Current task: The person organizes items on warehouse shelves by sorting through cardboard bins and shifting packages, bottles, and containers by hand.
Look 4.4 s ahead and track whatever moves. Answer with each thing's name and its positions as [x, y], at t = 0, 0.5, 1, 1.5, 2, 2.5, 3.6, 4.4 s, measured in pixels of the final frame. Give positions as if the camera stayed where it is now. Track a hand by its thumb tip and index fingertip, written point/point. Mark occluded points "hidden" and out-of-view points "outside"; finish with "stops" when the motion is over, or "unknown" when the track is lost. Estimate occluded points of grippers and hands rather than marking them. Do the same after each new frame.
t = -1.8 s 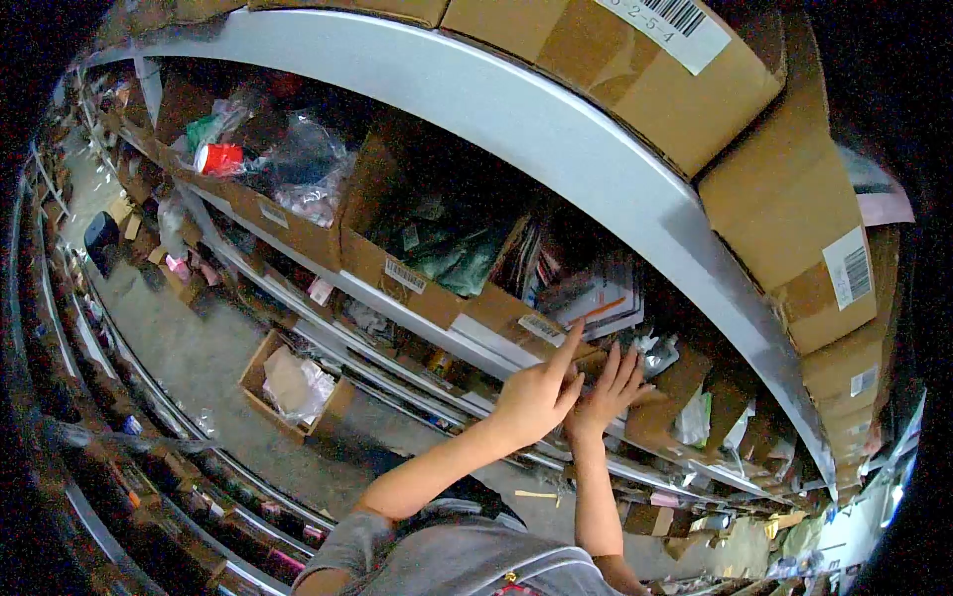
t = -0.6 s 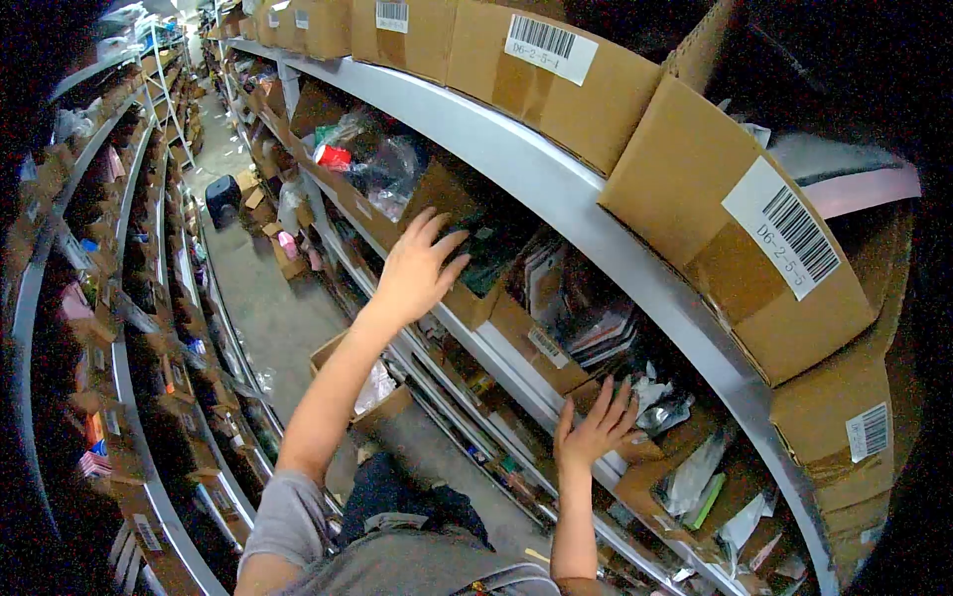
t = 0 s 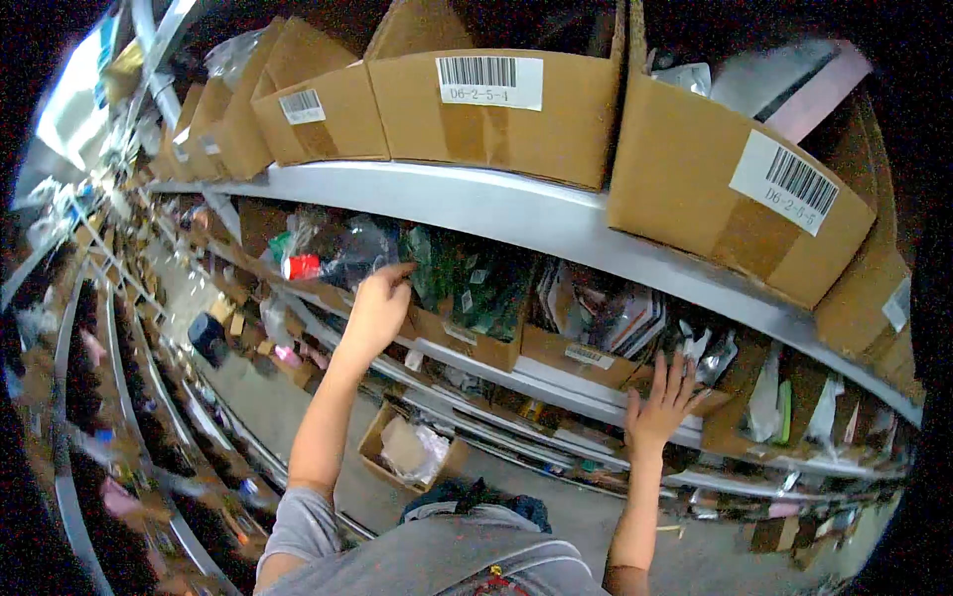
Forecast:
dark green plastic packets: [476, 291] [476, 291] [476, 291] [467, 270] [486, 294] [473, 279] [460, 255] [436, 254]
left hand: [402, 286]/[408, 267] [405, 302]/[407, 265] [409, 307]/[410, 264] [411, 304]/[400, 251] [415, 291]/[412, 255] [428, 301]/[412, 254] [438, 299]/[406, 248] [418, 295]/[418, 259]
right hand: [635, 384]/[663, 355] [455, 295]/[464, 276] [491, 195]/[511, 185] [434, 271]/[467, 249] [493, 258]/[511, 258] [448, 221]/[468, 237] [483, 162]/[509, 167] [488, 177]/[511, 179]

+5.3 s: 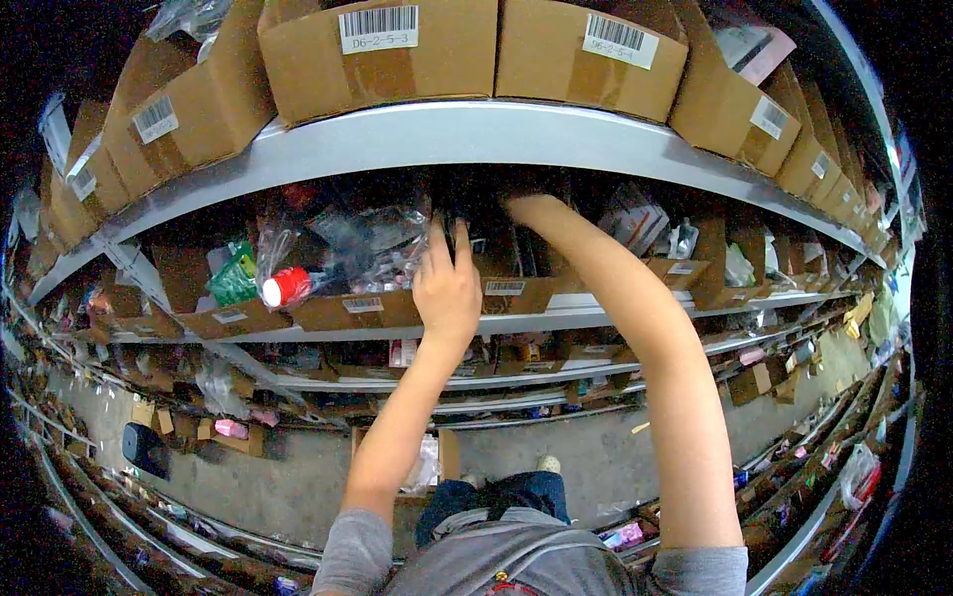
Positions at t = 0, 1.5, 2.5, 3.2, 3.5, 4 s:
right hand: [485, 184]/[497, 182] [508, 135]/[505, 130] [472, 224]/[474, 222] [477, 220]/[476, 224] [479, 207]/[477, 211] [487, 181]/[486, 182]

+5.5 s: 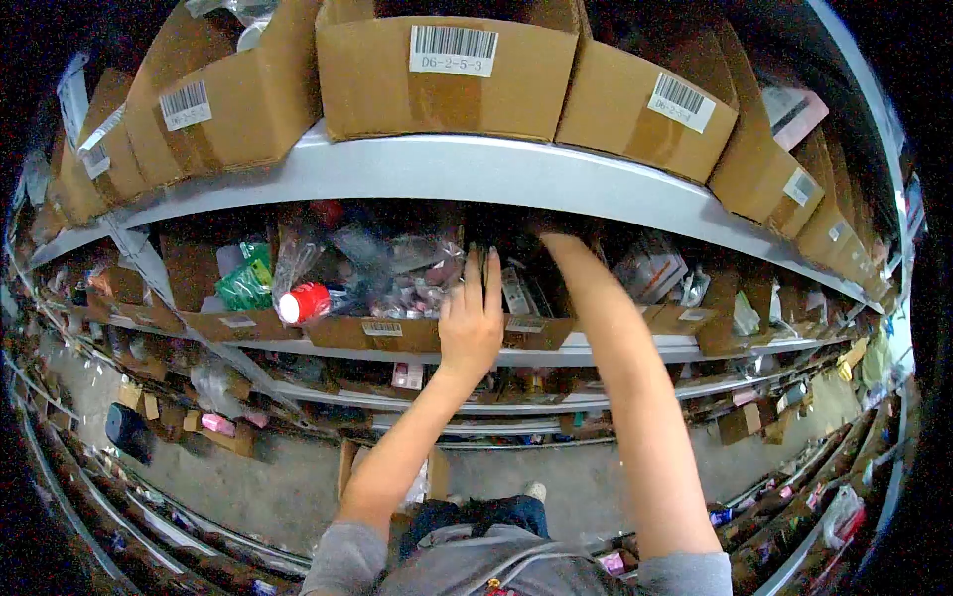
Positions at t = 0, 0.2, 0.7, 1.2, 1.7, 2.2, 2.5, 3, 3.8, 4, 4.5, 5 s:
left hand: [486, 298]/[489, 254] [489, 300]/[488, 253] [488, 299]/[486, 254] [488, 301]/[488, 251] [487, 302]/[485, 256] [486, 303]/[486, 255] [490, 305]/[496, 261] [480, 376]/[491, 341] [416, 467]/[409, 446] [418, 479]/[412, 462] [405, 483]/[399, 466] [408, 485]/[400, 466]
right hand: [510, 185]/[508, 187] [507, 209]/[503, 216] [503, 284]/[513, 279] [504, 241]/[506, 240] [495, 191]/[496, 193] [531, 290]/[543, 293] [547, 282]/[549, 273] [605, 353]/[603, 339] [540, 297]/[527, 260] [553, 327]/[527, 293] [542, 297]/[525, 280] [520, 287]/[503, 256]

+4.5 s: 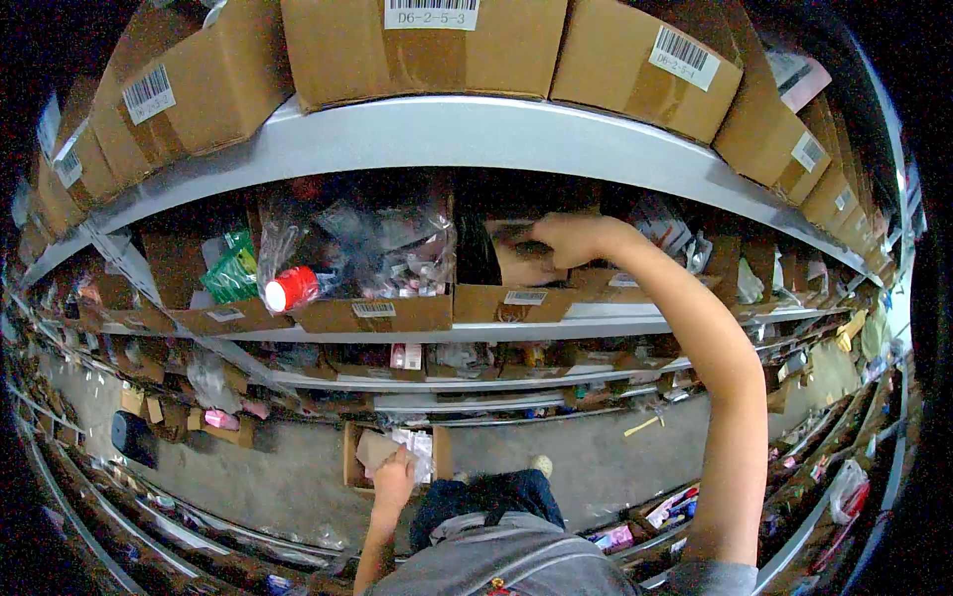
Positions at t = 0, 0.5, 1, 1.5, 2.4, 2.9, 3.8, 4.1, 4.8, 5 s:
left hand: [410, 466]/[402, 450] [413, 468]/[404, 450] [413, 468]/[405, 451] [413, 472]/[403, 455] [422, 458]/[415, 441] [418, 478]/[408, 469] [435, 498]/[425, 494] [435, 497]/[422, 491] [364, 483]/[356, 473] [309, 481]/[304, 469]
right hand: [540, 267]/[521, 251] [516, 258]/[497, 227] [561, 149]/[563, 122] [568, 147]/[572, 125] [622, 384]/[621, 373] [593, 367]/[590, 354] [551, 368]/[564, 318] [550, 368]/[562, 315] [485, 370]/[510, 331] [401, 386]/[417, 348]

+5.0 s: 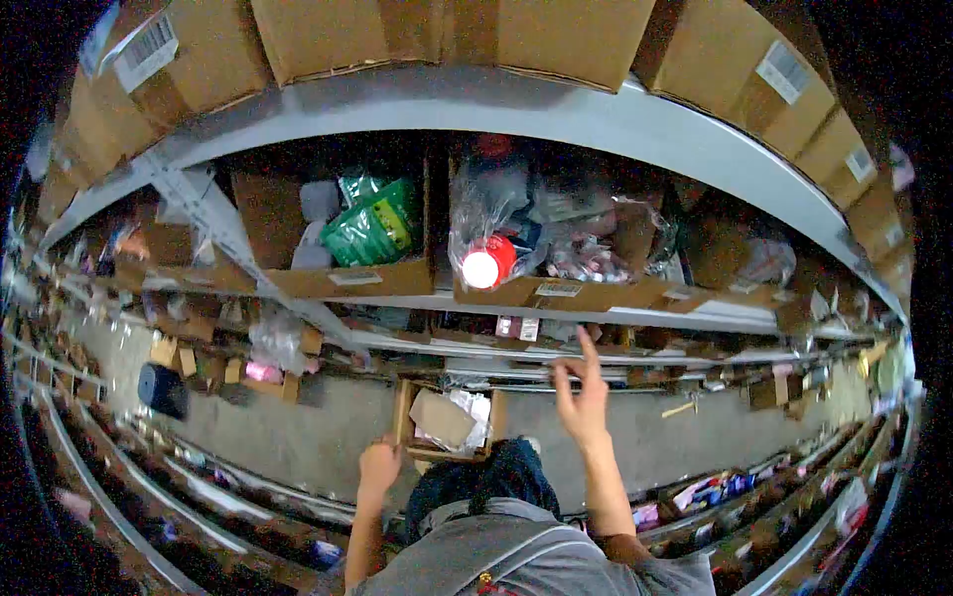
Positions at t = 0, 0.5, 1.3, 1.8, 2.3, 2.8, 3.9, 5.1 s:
bagged dark bottle with red cap: [503, 250] [503, 250] [503, 250] [503, 250] [503, 250] [503, 250] [490, 256] [522, 200]
left hand: [399, 454]/[391, 440] [381, 446]/[372, 434] unknown
right hand: [561, 367]/[583, 330] [543, 393]/[565, 355] [607, 384]/[628, 348] [592, 389]/[610, 351] [592, 393]/[608, 357] [597, 397]/[613, 361] [504, 291]/[482, 249] [551, 148]/[554, 119]

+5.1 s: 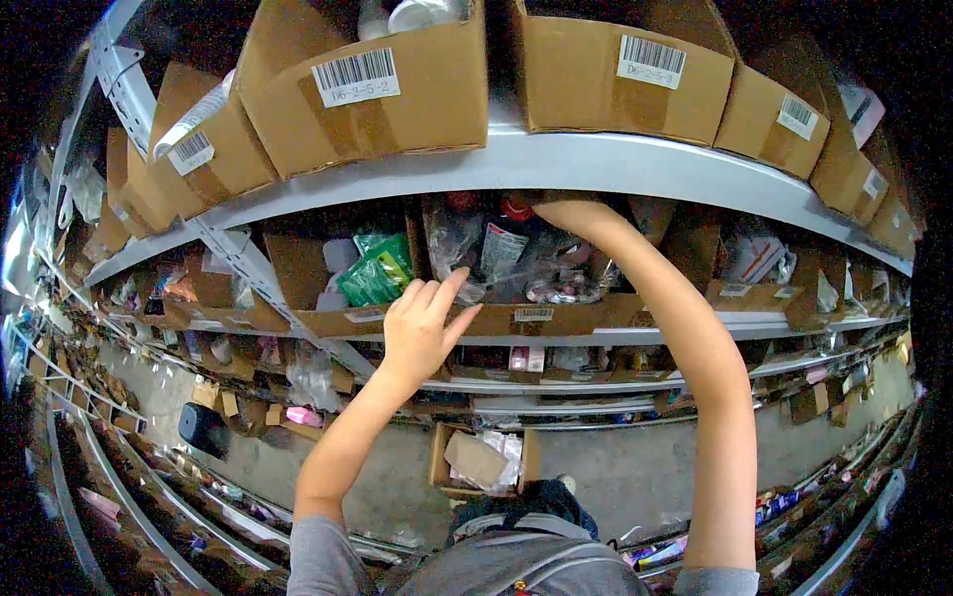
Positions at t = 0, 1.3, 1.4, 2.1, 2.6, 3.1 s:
bagged dark bottle with red cap: [506, 241] [478, 276] [477, 276] [468, 259] [464, 280] [466, 282]
left hand: [472, 308]/[464, 271] [451, 318]/[440, 284] [451, 319]/[438, 284] [457, 270]/[434, 277] [441, 273]/[422, 286] [433, 326]/[410, 314]
right hand: [516, 192]/[518, 166] [496, 275]/[474, 225] [498, 250]/[487, 217] [444, 202]/[447, 169] [439, 245]/[465, 224] [469, 274]/[473, 227]

